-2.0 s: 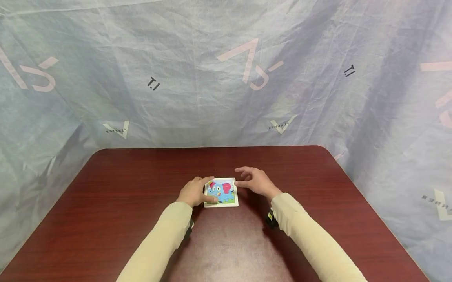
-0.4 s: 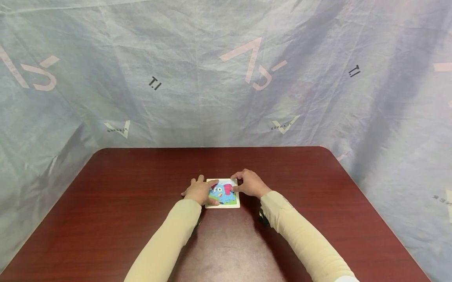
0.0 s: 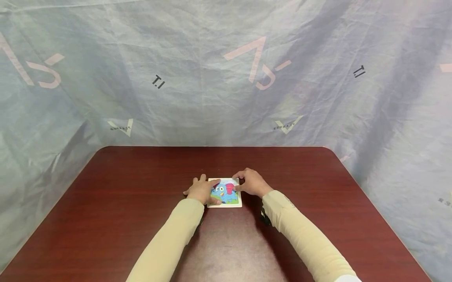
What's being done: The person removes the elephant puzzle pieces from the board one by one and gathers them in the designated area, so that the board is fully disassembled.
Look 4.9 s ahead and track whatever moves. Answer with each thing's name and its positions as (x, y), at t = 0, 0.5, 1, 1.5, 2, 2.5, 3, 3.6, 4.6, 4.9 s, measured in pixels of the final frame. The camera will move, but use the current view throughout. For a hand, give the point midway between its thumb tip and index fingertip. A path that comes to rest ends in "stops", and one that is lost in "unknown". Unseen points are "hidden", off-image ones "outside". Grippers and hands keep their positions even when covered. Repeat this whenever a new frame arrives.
pink and white corner puzzle piece: (232, 185) (233, 185) (232, 184) (233, 184) (234, 184) (235, 183) (242, 179) (247, 181) stops
right hand: (236, 185) (236, 186) (236, 186) (237, 185) (239, 186) (240, 184) (246, 180) (252, 181) stops

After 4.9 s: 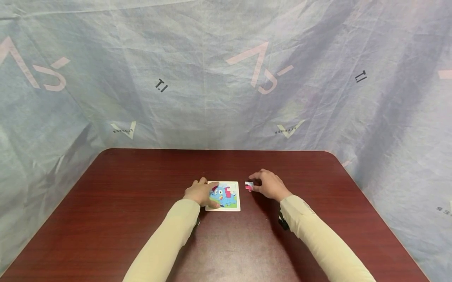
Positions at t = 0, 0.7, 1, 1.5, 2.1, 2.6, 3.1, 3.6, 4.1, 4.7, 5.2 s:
right hand: (253, 184) (248, 188) (242, 191) (238, 193) (236, 196) (236, 196) (236, 195) (237, 197) (239, 196) stops

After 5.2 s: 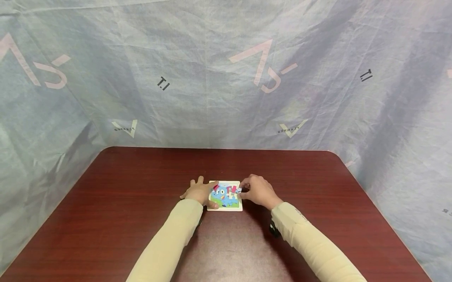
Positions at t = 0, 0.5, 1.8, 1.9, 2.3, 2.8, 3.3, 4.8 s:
pink and blue edge puzzle piece: (237, 190) (242, 185) (265, 185) stops
right hand: (241, 193) (248, 187) (271, 186) (272, 187) (272, 187) (272, 186) (263, 188) (241, 200)

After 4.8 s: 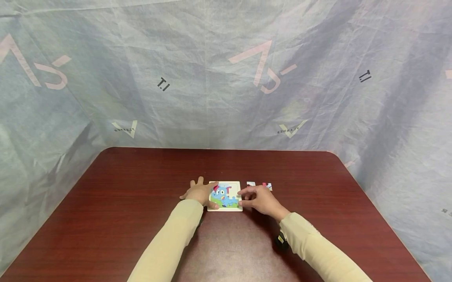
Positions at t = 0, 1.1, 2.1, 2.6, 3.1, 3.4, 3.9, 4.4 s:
blue and green corner puzzle piece: (234, 203) (235, 202) (234, 202) (236, 201) (236, 199) (236, 199) (239, 199) (246, 192)
right hand: (241, 200) (236, 203) (238, 205) (240, 204) (240, 203) (240, 203) (243, 201) (251, 194)

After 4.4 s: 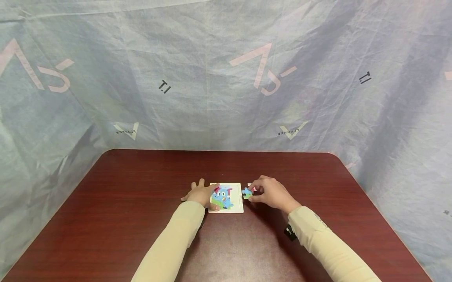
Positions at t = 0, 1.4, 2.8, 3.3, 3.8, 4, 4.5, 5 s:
blue and green corner puzzle piece: (247, 193) (270, 188) (282, 189) stops
right hand: (252, 196) (275, 189) (285, 191) (285, 190) (278, 187) (274, 187) (263, 188) (253, 190)

